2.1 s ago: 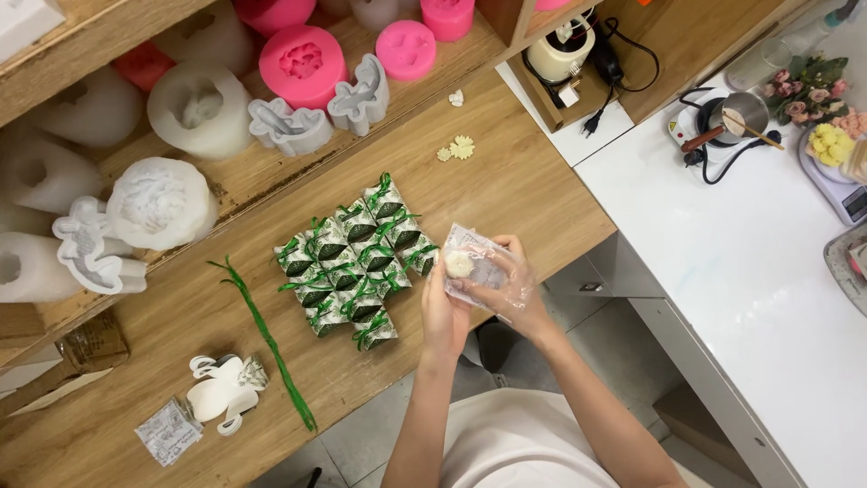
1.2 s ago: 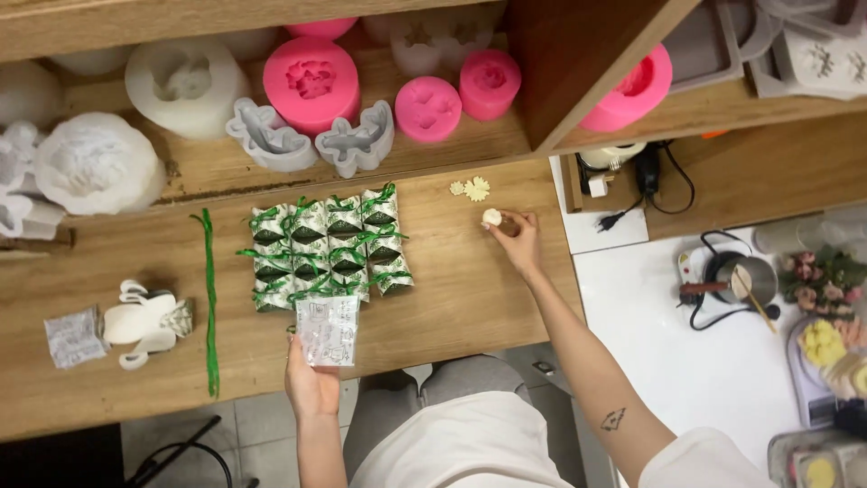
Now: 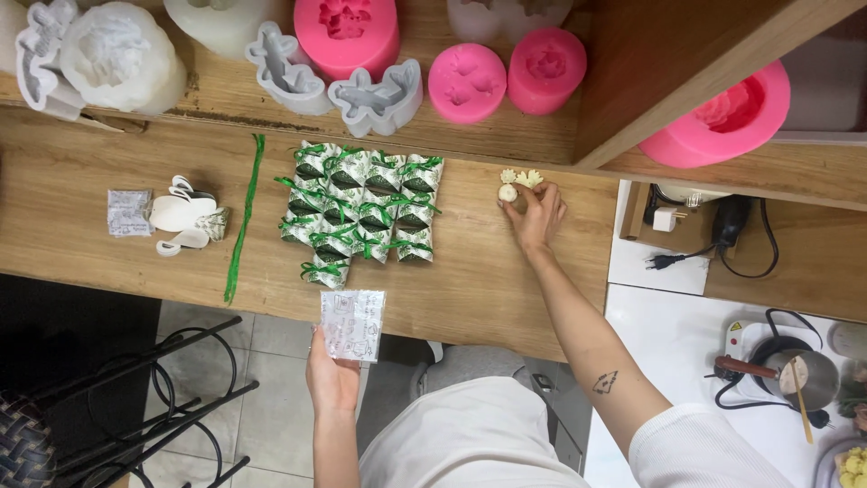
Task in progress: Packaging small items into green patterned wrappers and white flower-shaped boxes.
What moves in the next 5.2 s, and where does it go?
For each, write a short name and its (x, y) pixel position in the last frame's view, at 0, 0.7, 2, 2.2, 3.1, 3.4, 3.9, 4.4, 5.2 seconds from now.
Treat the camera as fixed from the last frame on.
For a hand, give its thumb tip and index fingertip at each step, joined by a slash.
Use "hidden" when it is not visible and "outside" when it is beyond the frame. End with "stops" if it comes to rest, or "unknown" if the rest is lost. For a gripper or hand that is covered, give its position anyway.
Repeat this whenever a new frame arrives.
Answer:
round cream wax piece: (508, 192) (545, 199) stops
printed plastic sachet: (352, 324) (371, 303) (406, 268) (395, 272) (218, 212) (179, 208) (171, 204) (169, 198) (175, 193)
left hand: (315, 329)/(331, 313) (327, 302)/(343, 290) (347, 271)/(359, 260) (328, 300)/(348, 283) (155, 244)/(154, 236) (123, 225)/(124, 215) (129, 211)/(82, 192) (145, 193)/(118, 174) (126, 180)/(113, 169)
right hand: (502, 205)/(514, 187) (515, 228)/(522, 216) (375, 257)/(377, 270) (356, 258)/(360, 270) (280, 276)/(288, 264) (309, 287)/(321, 279) (325, 289)/(336, 283) (316, 296)/(330, 291) (291, 277)/(298, 260)

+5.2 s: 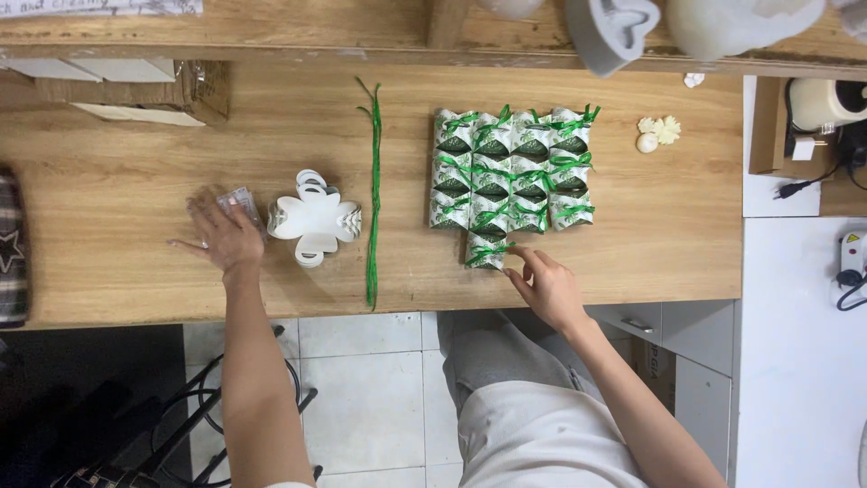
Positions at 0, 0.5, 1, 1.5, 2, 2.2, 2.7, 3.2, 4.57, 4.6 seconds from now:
printed plastic sachet: (236, 213) (240, 234) stops
green leaf-patterned folding box: (485, 251) (485, 251) (507, 257) (553, 270) (591, 279) (599, 281) (589, 281) (608, 293) (751, 267) (753, 265)
green ribbon: (486, 252) (486, 252) (510, 256) (555, 271) (596, 270) (599, 274) (584, 280) (601, 288) (744, 246) (748, 243)
left hand: (233, 203)/(203, 192) (491, 283)/(467, 259) (520, 281)/(514, 279) (556, 289)/(547, 286) (545, 282)/(537, 283) (544, 276)/(527, 273) (612, 308)/(560, 267) (611, 304)/(568, 269) (759, 299)/(728, 211) (759, 300)/(739, 213)
right hand: (509, 269)/(510, 250) (538, 264)/(536, 257) (570, 263)/(561, 242) (586, 270)/(585, 265) (673, 253)/(674, 250) (674, 263)/(686, 247) (604, 293)/(606, 277) (616, 305)/(605, 275) (789, 257)/(804, 244) (791, 257)/(804, 243)

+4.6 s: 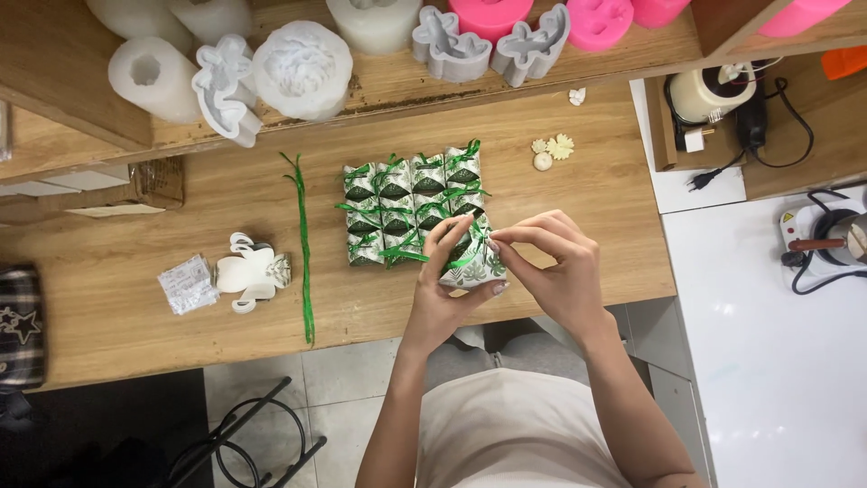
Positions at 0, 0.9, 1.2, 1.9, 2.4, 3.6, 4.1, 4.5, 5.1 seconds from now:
green leaf-patterned folding box: (471, 258) (481, 246) (486, 253) (482, 253) (411, 303) (426, 298) stops
green ribbon: (474, 239) (486, 220) (501, 222) (497, 227) (526, 204) (276, 297) (279, 273) (275, 261) (263, 265)
left hand: (502, 288)/(460, 214) (505, 260)/(469, 210) (518, 269)/(484, 217) (517, 259)/(472, 227) (431, 303)/(386, 296) (291, 339)/(307, 351) (293, 334)/(307, 343) (292, 329)/(296, 338) (345, 334)/(333, 331)
right hand: (500, 246)/(497, 233) (514, 225)/(516, 208) (519, 229)/(519, 208) (528, 218)/(522, 212) (535, 189)/(529, 186) (286, 240)/(288, 245) (289, 207)/(292, 202) (288, 196)/(292, 191) (330, 207)/(331, 207)

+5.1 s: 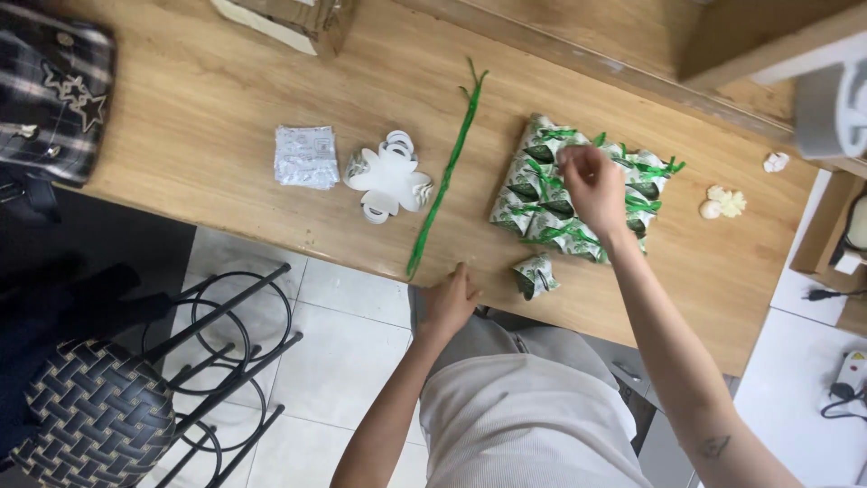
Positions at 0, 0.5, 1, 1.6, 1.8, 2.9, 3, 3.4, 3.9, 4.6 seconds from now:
green leaf-patterned folding box: (535, 277) (544, 277) (568, 281) (572, 285) (573, 289) (569, 292) (564, 284) stops
left hand: (479, 289)/(464, 280) (561, 282)/(550, 280) (593, 292)/(580, 293) (597, 289)/(588, 289) (601, 292)/(591, 293) (619, 357)/(610, 346) (603, 337)/(593, 316) (593, 297)/(589, 289) (599, 298)/(592, 294) (578, 291)/(582, 281)
right hand: (569, 160)/(565, 160) (579, 301)/(583, 292) (618, 306)/(624, 306) (620, 299)/(625, 289) (616, 300)/(618, 292) (625, 322)/(624, 319) (628, 321)/(628, 314) (619, 307)/(619, 302) (608, 307)/(613, 303) (607, 314)/(627, 302)

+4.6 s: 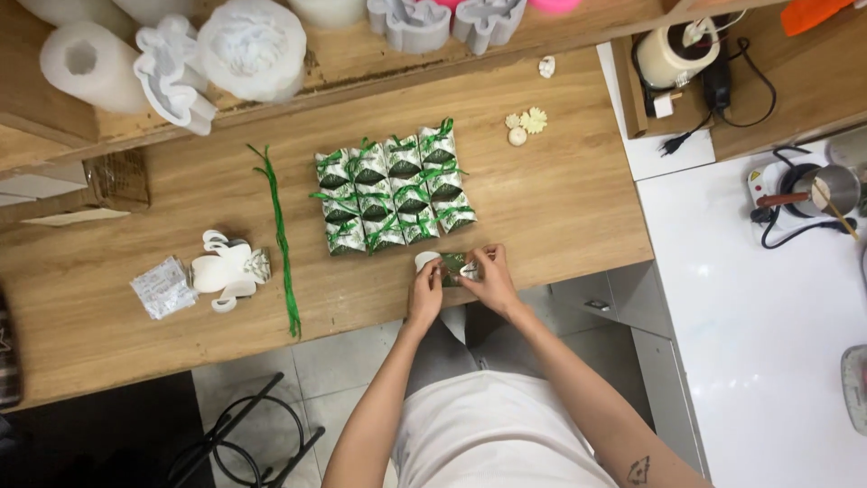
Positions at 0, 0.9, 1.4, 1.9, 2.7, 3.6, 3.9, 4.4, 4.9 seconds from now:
green leaf-patterned folding box: (451, 267) (467, 267) (477, 278) (497, 238) (205, 255) (201, 269) (215, 264) (220, 264) (228, 266)
printed plastic sachet: hidden (457, 269) (434, 270) (441, 266) (464, 253) stops
pale yellow wax daisy: hidden hidden (438, 267) (442, 262) (463, 254) stops
left hand: (438, 270)/(438, 259) (481, 274)/(441, 235) (460, 273)/(415, 258) (459, 289)/(415, 265) (224, 293)/(210, 287) (225, 307)/(214, 290) (227, 315)/(219, 301) (226, 320)/(213, 302) (270, 278)/(261, 266)
right hand: (458, 278)/(469, 258) (499, 270)/(490, 256) (513, 274)/(498, 261) (542, 230)/(525, 214) (222, 278)/(219, 262) (208, 259)/(192, 224) (207, 235)/(209, 214) (220, 228)/(232, 205) (295, 257)/(303, 245)

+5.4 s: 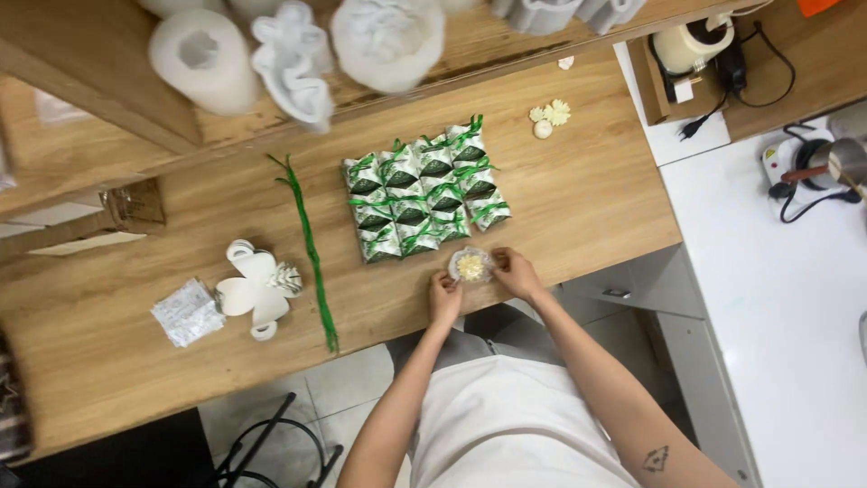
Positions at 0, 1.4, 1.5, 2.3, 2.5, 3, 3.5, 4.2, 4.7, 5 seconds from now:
printed plastic sachet: (470, 266) (573, 232) (577, 237) (550, 215) (554, 222) (574, 215) (578, 193) (559, 212) (516, 225) (441, 244)
pale yellow wax daisy: (470, 267) hidden hidden hidden hidden hidden (555, 184) (547, 207) (538, 234) (578, 180)
left hand: (461, 280)/(447, 271) (612, 282)/(584, 185) (576, 277)/(569, 175) (584, 223)/(556, 208) (590, 226)/(561, 216) (564, 227)/(540, 208) (586, 196)/(580, 164) (534, 196)/(555, 182) (493, 215)/(511, 206) (420, 246)/(426, 227)
right hand: (491, 268)/(494, 250) (628, 236)/(639, 214) (636, 238)/(643, 216) (612, 230)/(630, 187) (614, 220)/(625, 194) (672, 197)/(685, 179) (672, 218)/(729, 201) (600, 226)/(590, 213) (582, 234)/(564, 233) (603, 181)/(596, 190)

